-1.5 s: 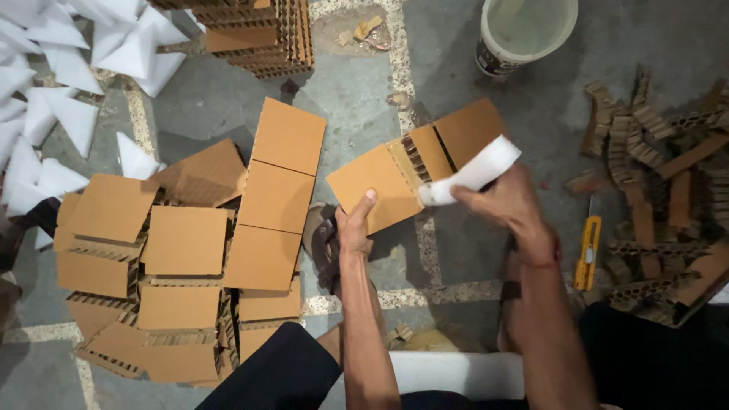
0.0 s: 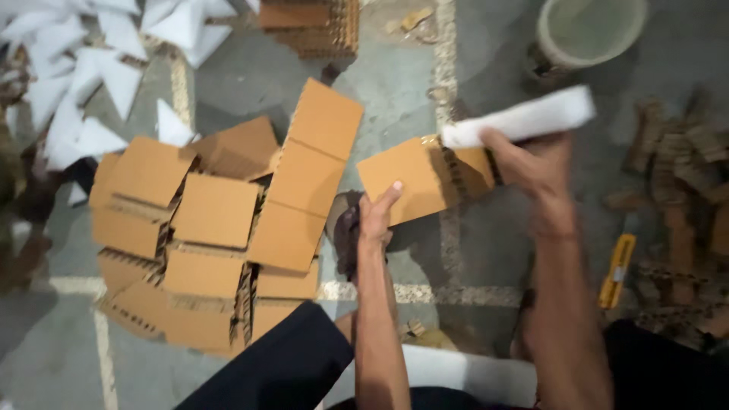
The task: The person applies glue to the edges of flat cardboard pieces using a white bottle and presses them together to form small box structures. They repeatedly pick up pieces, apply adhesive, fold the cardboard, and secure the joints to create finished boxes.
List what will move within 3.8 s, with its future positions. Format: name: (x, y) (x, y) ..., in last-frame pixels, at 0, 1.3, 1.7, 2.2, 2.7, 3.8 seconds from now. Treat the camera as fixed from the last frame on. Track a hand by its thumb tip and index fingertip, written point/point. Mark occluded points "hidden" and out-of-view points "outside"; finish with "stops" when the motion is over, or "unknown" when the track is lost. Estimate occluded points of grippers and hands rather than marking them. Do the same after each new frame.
three-panel honeycomb cardboard strip: (439, 171) (459, 151) (462, 147) (466, 142) (469, 139) (471, 124)
white foam glue applicator stick: (518, 120) outside outside (718, 22) (537, 158) (536, 151)
left hand: (399, 186)/(397, 174) (461, 187)/(449, 127) (465, 175)/(457, 110) (465, 179)/(454, 109) (471, 174)/(461, 102) (479, 168)/(454, 92)
right hand: (488, 134)/(503, 122) (653, 5)/outside (601, 15)/outside (693, 31)/(686, 43) (512, 157)/(533, 149) (517, 157)/(531, 143)

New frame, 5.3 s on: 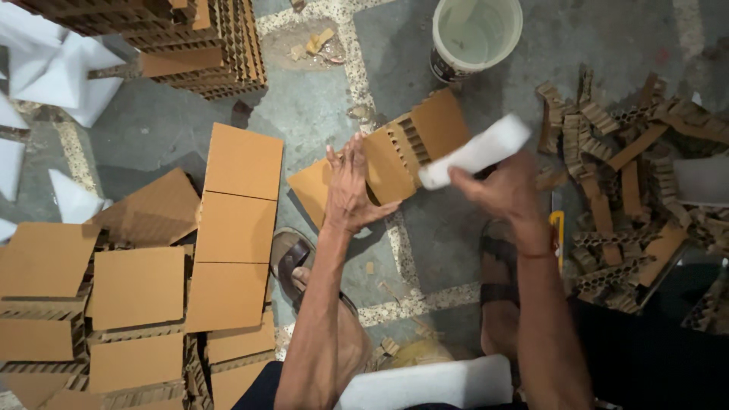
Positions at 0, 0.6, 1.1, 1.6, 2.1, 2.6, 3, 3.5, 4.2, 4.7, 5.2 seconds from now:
white foam glue applicator stick: (475, 153) (510, 137) outside outside (538, 20) (449, 158) (433, 133) (431, 125) (435, 115) (453, 156) (372, 208)
left hand: (400, 206)/(355, 137) (398, 210)/(360, 134) (313, 193)/(279, 184) (336, 202)/(283, 184) (330, 200)/(308, 177) (353, 215)/(323, 163) (359, 215)/(330, 166) (361, 213)/(332, 165) (361, 215)/(331, 163) (357, 220)/(328, 171) (344, 212)/(326, 177)
right hand: (454, 169)/(469, 149) (482, 156)/(501, 135) (500, 13)/outside (480, 14)/outside (520, 38)/(523, 38) (431, 166)/(439, 157) (412, 135)/(425, 125) (418, 141)/(426, 134) (419, 128)/(433, 114) (433, 177)/(445, 163) (351, 210)/(362, 199)

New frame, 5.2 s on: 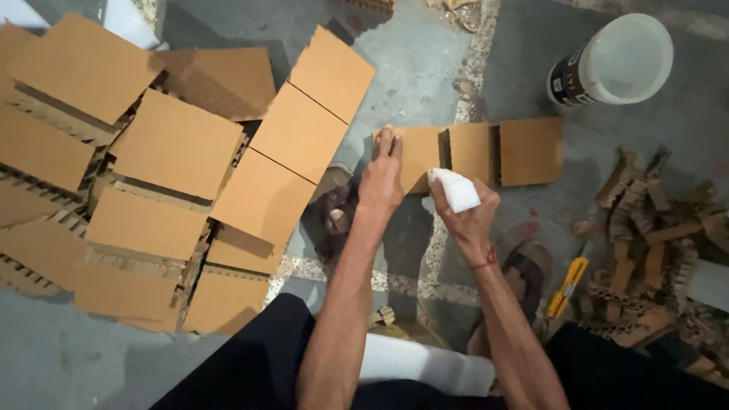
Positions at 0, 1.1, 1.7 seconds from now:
white foam glue applicator stick: (454, 189) (470, 140) (467, 170)
right hand: (434, 181)/(446, 176) (444, 142)/(456, 146) (442, 184)/(458, 176)

